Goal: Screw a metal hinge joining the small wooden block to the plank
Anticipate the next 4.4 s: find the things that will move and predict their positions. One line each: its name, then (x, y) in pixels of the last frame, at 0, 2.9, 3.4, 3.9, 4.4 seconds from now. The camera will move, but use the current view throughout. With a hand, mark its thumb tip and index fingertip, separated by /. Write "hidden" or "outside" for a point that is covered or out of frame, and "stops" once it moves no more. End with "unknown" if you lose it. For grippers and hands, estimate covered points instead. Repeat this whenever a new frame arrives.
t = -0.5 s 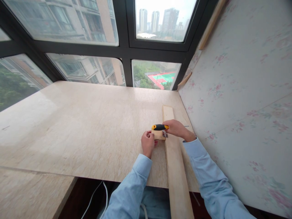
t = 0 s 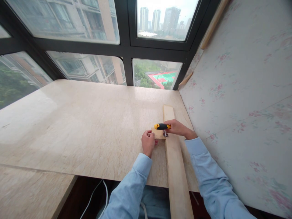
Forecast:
yellow and black screwdriver: (167, 127) (92, 136) (89, 132) (88, 132) (115, 118)
right hand: (166, 130)/(167, 131) (90, 140)/(92, 138) (88, 136)/(90, 135) (85, 137)/(89, 135) (108, 123)/(112, 121)

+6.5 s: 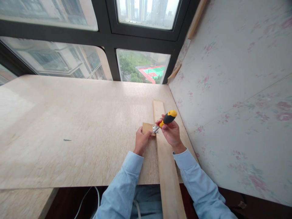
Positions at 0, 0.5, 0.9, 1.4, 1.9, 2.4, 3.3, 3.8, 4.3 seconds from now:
yellow and black screwdriver: (166, 120) (172, 117) (173, 120) (157, 131) (157, 131) (158, 130) (158, 129) stops
right hand: (163, 125)/(163, 117) (172, 120)/(170, 114) (164, 122)/(166, 120) (154, 133)/(155, 134) (154, 134)/(155, 133) stops

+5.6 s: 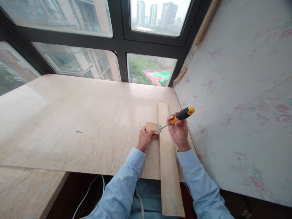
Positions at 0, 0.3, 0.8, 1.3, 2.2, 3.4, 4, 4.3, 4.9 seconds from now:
right hand: (178, 120)/(175, 113) (175, 120)/(173, 113) (174, 120)/(173, 113) (175, 120)/(174, 113) (168, 120)/(174, 113) (171, 120)/(174, 114) (173, 120)/(175, 110) (171, 120)/(176, 111) (173, 120)/(178, 110)

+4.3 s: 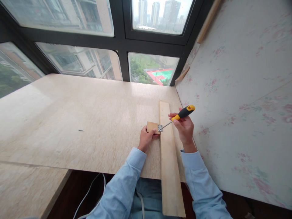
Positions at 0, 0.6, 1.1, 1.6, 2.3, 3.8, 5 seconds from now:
yellow and black screwdriver: (178, 116) (180, 116) (182, 118) (181, 116) (184, 118) (184, 120) (162, 123)
right hand: (172, 120)/(177, 110) (175, 120)/(180, 110) (176, 119)/(182, 109) (176, 120)/(182, 110) (179, 119)/(185, 110) (178, 121)/(181, 111) (158, 127)/(161, 126)

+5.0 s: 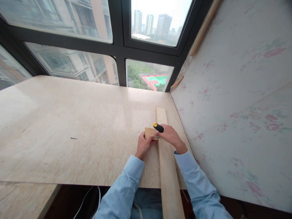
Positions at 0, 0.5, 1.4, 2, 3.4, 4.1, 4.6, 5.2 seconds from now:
yellow and black screwdriver: (160, 129) (160, 131) (164, 131) (164, 131) (167, 132) (166, 131) (167, 130) (153, 136)
metal screw: hidden hidden hidden hidden hidden hidden (155, 135) (119, 133)
left hand: (154, 135)/(152, 132) (154, 135)/(151, 132) (154, 135)/(151, 132) (154, 135)/(152, 133) (151, 135)/(150, 132) (158, 134)/(158, 132) (154, 136)/(154, 132) (117, 135)/(120, 136)
right hand: (156, 133)/(159, 132) (158, 135)/(160, 133) (160, 134)/(161, 133) (160, 135)/(160, 133) (163, 136)/(163, 135) (160, 135)/(162, 134) (160, 134)/(162, 133) (143, 142)/(146, 139)

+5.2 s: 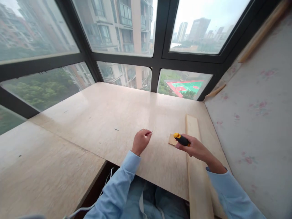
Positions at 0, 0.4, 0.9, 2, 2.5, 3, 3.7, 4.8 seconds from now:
yellow and black screwdriver: (185, 142) (175, 139) (189, 143) (204, 141) (208, 140) (215, 136) (222, 131) (215, 130)
metal screw: (152, 132) (109, 129) hidden (115, 128) stops
left hand: (150, 134)/(151, 135) (108, 130)/(110, 131) (113, 128)/(111, 126) (184, 144)/(189, 137) (185, 145)/(189, 138) (188, 145)/(188, 139) (193, 153)/(188, 145) (196, 151)/(191, 147)
right hand: (175, 145)/(177, 143) (169, 144)/(169, 137) (182, 145)/(182, 137) (200, 140)/(203, 134) (206, 134)/(208, 132) (219, 135)/(218, 131) (224, 132)/(226, 128) (218, 130)/(218, 125)

